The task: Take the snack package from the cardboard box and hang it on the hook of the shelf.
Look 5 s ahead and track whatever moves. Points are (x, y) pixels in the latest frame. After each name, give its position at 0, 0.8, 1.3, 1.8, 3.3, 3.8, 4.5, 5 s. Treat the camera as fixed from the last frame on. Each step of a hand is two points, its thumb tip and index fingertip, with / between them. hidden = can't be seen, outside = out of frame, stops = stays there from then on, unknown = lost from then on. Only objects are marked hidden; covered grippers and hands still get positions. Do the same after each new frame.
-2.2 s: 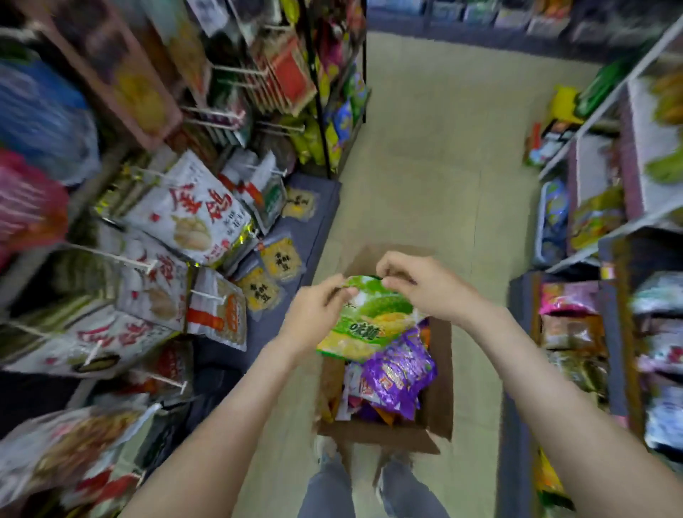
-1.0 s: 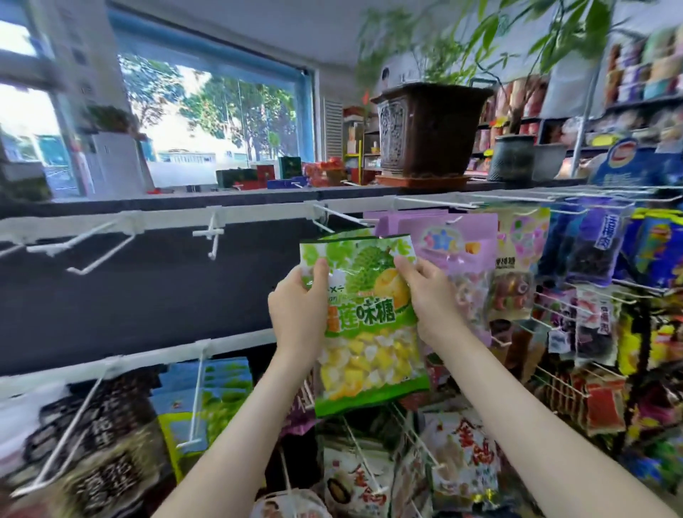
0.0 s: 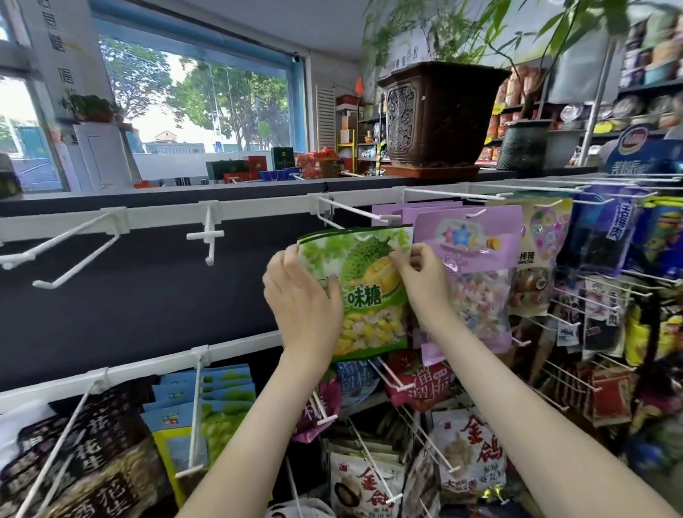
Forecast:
green durian candy bag: (360, 294) hidden hidden hidden (363, 310) hidden hidden hidden
green durian candy bag: hidden outside outside outside (461, 402) (382, 326) (377, 311) (369, 306)
left hand: (328, 273)/(297, 254) outside outside outside (414, 325)/(404, 372) (340, 250)/(317, 303) (335, 241)/(316, 289) (330, 260)/(308, 263)
right hand: (390, 249)/(395, 258) outside outside outside (489, 317)/(484, 338) (404, 242)/(410, 268) (394, 239)/(402, 262) (388, 245)/(399, 269)

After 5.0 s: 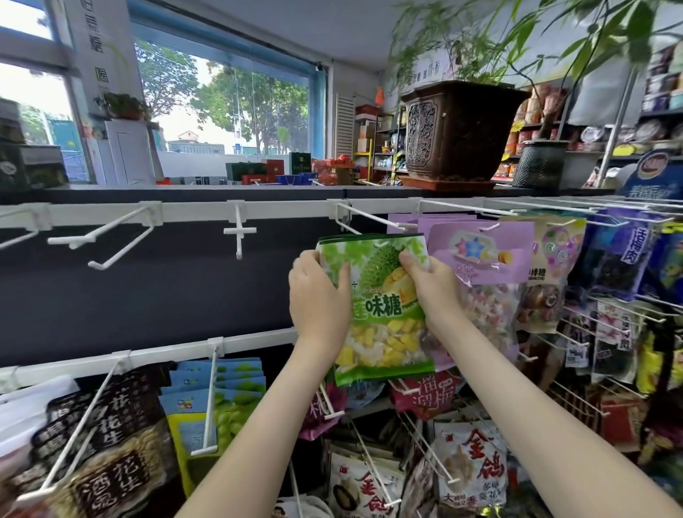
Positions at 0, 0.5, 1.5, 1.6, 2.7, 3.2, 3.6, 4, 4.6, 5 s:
purple grape gummy bag: outside outside outside outside outside outside outside (209, 407) (246, 334) (238, 331)
left hand: (345, 261)/(324, 262) (538, 439)/(535, 404) outside outside outside outside (256, 445)/(270, 449) (182, 314)/(194, 332) (217, 259)/(226, 266) (210, 260)/(218, 270)
right hand: (401, 250)/(410, 274) (537, 400)/(540, 388) outside outside outside outside (343, 418)/(382, 393) (254, 304)/(252, 304) (266, 252)/(263, 255) (263, 251)/(262, 254)

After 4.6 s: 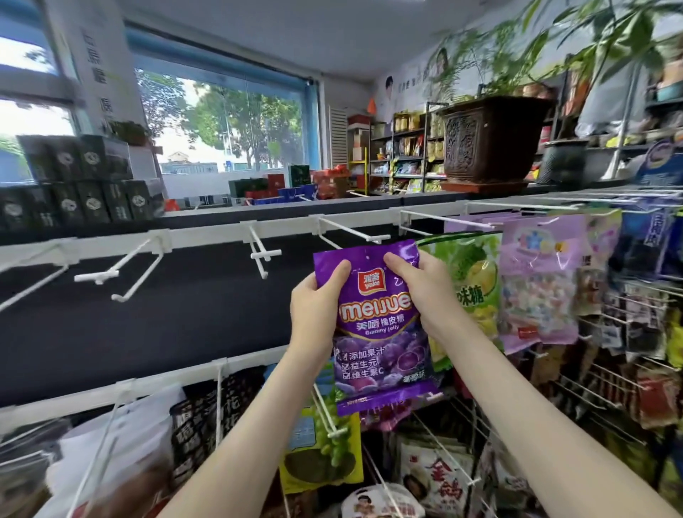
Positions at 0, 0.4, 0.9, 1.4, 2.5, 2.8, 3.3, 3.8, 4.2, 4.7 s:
purple grape gummy bag: (376, 326) (372, 323) (373, 323) (371, 324) (342, 293) (346, 301) stops
left hand: (350, 263)/(351, 270) (344, 265)/(349, 273) (349, 261)/(356, 266) (335, 263)/(341, 265) (330, 289)/(296, 265) (422, 380)/(412, 348) outside outside outside outside
right hand: (385, 255)/(382, 258) (383, 255)/(381, 257) (387, 256)/(383, 260) (382, 253)/(380, 262) (358, 280)/(375, 263) (419, 364)/(426, 340) outside outside outside outside

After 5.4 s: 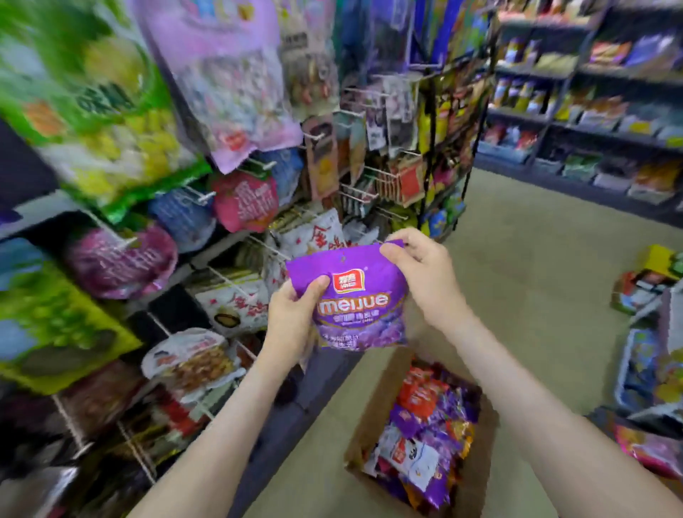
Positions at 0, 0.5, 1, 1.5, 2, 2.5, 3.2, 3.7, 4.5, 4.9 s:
purple grape gummy bag: (351, 298) (99, 235) outside outside outside outside stops
purple grape gummy bag: (438, 461) (438, 461) (438, 461) (438, 461) (438, 461) (438, 461) (438, 461) (435, 452) (465, 367) (346, 276)
left hand: (323, 279)/(325, 278) outside outside outside outside (211, 247)/(197, 216) (446, 424)/(446, 418) (414, 459)/(414, 456) (469, 372)/(466, 372) (325, 256)/(332, 257)
right hand: (381, 249)/(386, 254) (49, 163)/(39, 161) outside outside outside (212, 228)/(219, 209) (483, 455)/(485, 452) (427, 483)/(435, 490) (482, 363)/(476, 361) (364, 245)/(383, 214)

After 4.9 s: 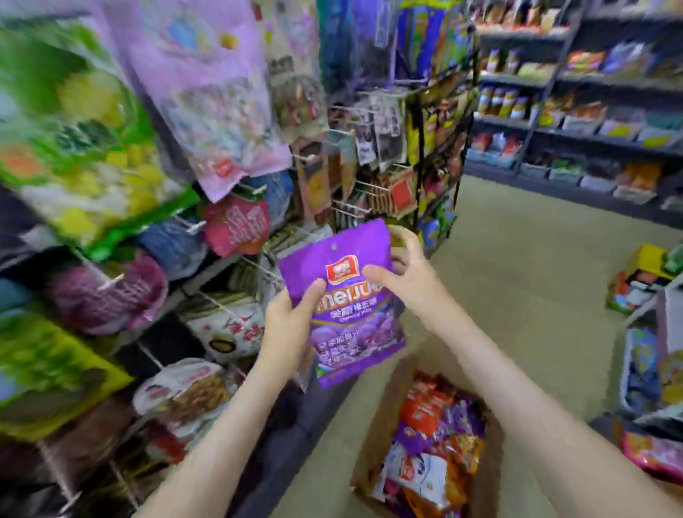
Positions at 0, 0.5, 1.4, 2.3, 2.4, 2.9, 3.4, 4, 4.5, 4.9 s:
purple grape gummy bag: (344, 302) (33, 266) outside outside outside outside stops
purple grape gummy bag: (414, 438) (414, 438) (414, 438) (414, 438) (414, 438) (414, 438) (414, 438) (414, 438) (412, 427) (454, 403)
left hand: (321, 284)/(328, 285) outside outside outside outside outside (376, 319)/(373, 293) (430, 431)/(424, 427) (391, 429)/(395, 424) (418, 400)/(428, 391)
right hand: (360, 270)/(378, 236) outside outside outside outside outside (382, 311)/(394, 294) (444, 459)/(447, 463) (413, 442)/(413, 441) (453, 403)/(453, 405)

